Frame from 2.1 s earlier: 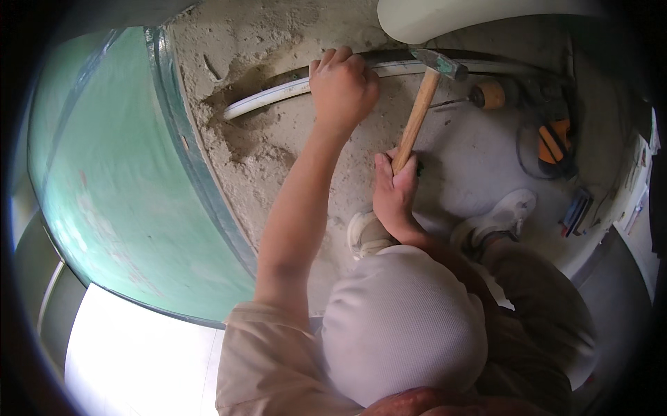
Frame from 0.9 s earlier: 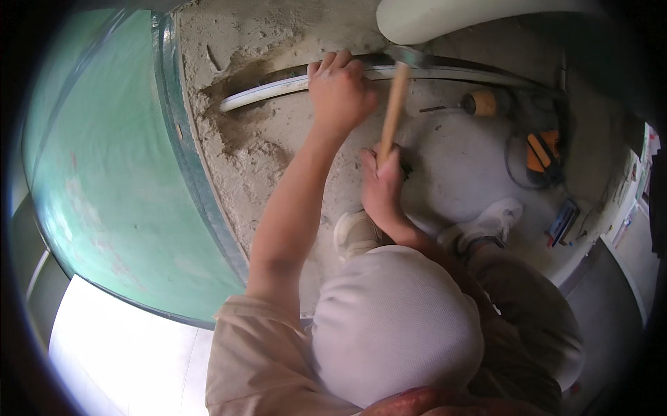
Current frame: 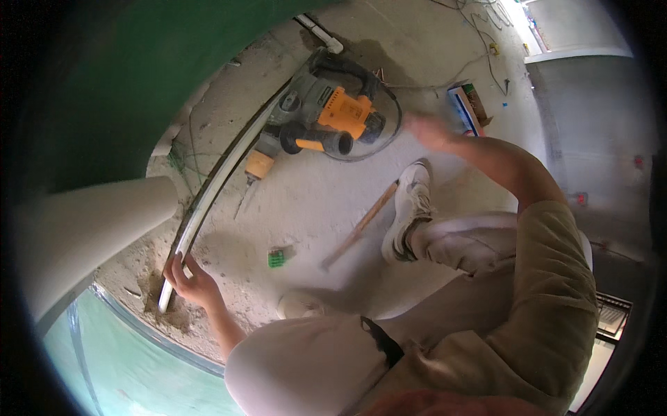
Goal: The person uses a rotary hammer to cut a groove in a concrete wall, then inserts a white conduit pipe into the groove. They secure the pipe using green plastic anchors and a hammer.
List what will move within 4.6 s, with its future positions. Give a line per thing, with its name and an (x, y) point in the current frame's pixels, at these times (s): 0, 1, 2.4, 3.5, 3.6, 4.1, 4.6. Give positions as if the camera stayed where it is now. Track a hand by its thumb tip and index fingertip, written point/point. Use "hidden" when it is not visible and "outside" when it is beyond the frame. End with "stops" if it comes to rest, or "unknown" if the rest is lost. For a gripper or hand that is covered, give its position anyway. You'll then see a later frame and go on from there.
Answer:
wooden-handled hammer: (357, 229) (357, 229) (325, 236) (291, 227) (288, 230) (234, 243) (207, 244)
curved metal pipe hook nail: hidden (404, 77) (248, 239) (179, 267) (179, 268) (178, 261) (181, 258)
left hand: (185, 255)/(179, 252) (220, 248)/(217, 244) (256, 248)/(246, 246) (189, 269)/(185, 272) (190, 269)/(186, 271) (191, 260)/(182, 263) (192, 255)/(177, 267)
right hand: (410, 128)/(409, 126) (409, 81)/(406, 77) (337, 227)/(331, 218) (304, 239)/(291, 229) (300, 241)/(287, 233) (256, 266)/(243, 253) (238, 256)/(226, 240)

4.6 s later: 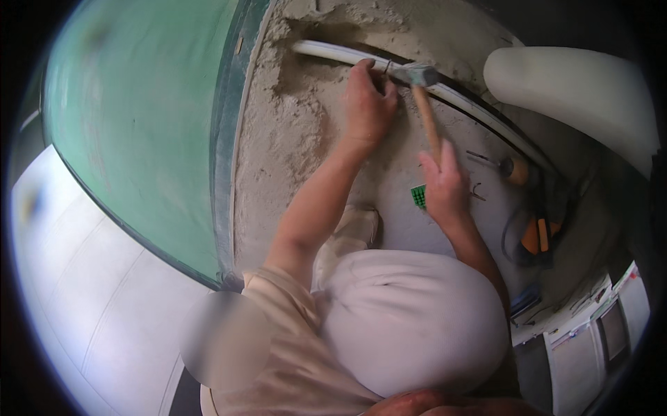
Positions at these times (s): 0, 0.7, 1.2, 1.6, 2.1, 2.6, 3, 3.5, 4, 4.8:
wooden-handled hammer: (425, 112) (416, 109) (519, 163) (546, 174) (486, 141) (470, 137) (450, 116) (413, 90) (431, 86) (442, 93)
curved metal pipe hook nail: (476, 192) (476, 192) hidden hidden hidden (381, 59) stops
left hand: (391, 82)/(368, 61) (386, 81)/(363, 50) (435, 179)/(448, 169) (464, 203)/(469, 194) (362, 63)/(364, 53) (367, 55)/(371, 51) (370, 69)/(369, 51) (373, 70)/(360, 51) (348, 21)/(340, 2) (362, 39)/(371, 12)
right hand: (423, 158)/(437, 139) (423, 158)/(434, 138) (487, 196)/(499, 178) (506, 205)/(512, 185) (462, 187)/(468, 168) (455, 183)/(459, 160) (444, 165)/(452, 144) (423, 135)/(432, 112) (429, 133)/(440, 107) (439, 133)/(448, 109)

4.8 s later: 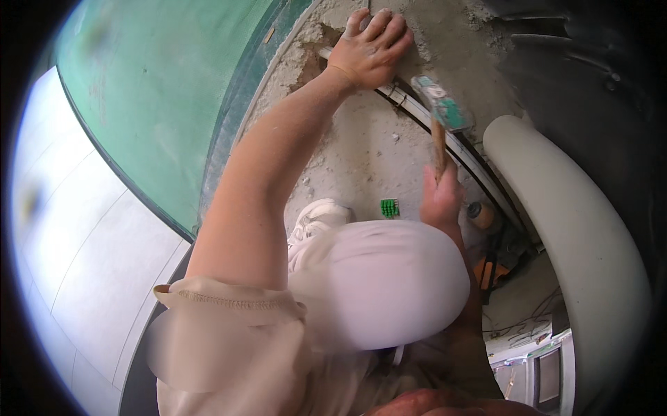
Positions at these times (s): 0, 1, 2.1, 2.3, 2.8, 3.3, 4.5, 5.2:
wooden-handled hammer: (439, 135) (412, 143) (386, 161) (399, 172) (376, 146) (427, 169) (415, 186) (388, 185)
curved metal pipe hook nail: (402, 101) (402, 101) (402, 101) (402, 101) (402, 101) hidden hidden (375, 165)
left hand: (386, 58)/(404, 37) (389, 57)/(408, 35) (390, 94)/(405, 99) (394, 90)/(414, 99) (405, 57)/(425, 39) (409, 94)/(403, 85) (385, 110)/(386, 103) (361, 179)/(366, 173)
right hand: (424, 167)/(439, 149) (415, 177)/(424, 162) (359, 181)/(369, 175) (350, 184)/(361, 176) (336, 168)/(351, 159) (391, 189)/(406, 181) (391, 195)/(387, 192) (384, 216)/(403, 199)

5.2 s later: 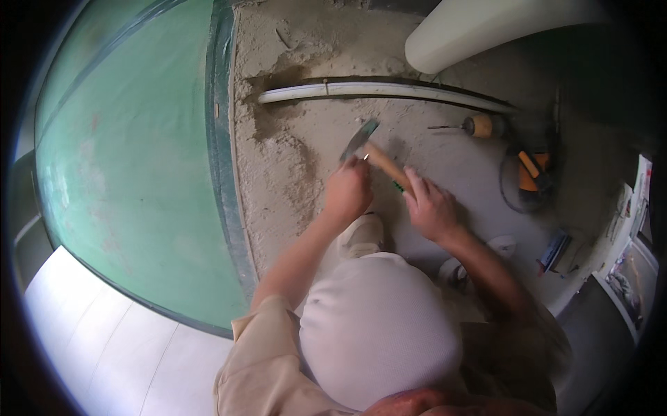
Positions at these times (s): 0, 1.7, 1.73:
left hand: (365, 181)/(365, 173) (324, 162)/(321, 157) (322, 161)/(318, 156)
right hand: (406, 196)/(408, 168) (472, 332)/(473, 323) (472, 331)/(474, 320)

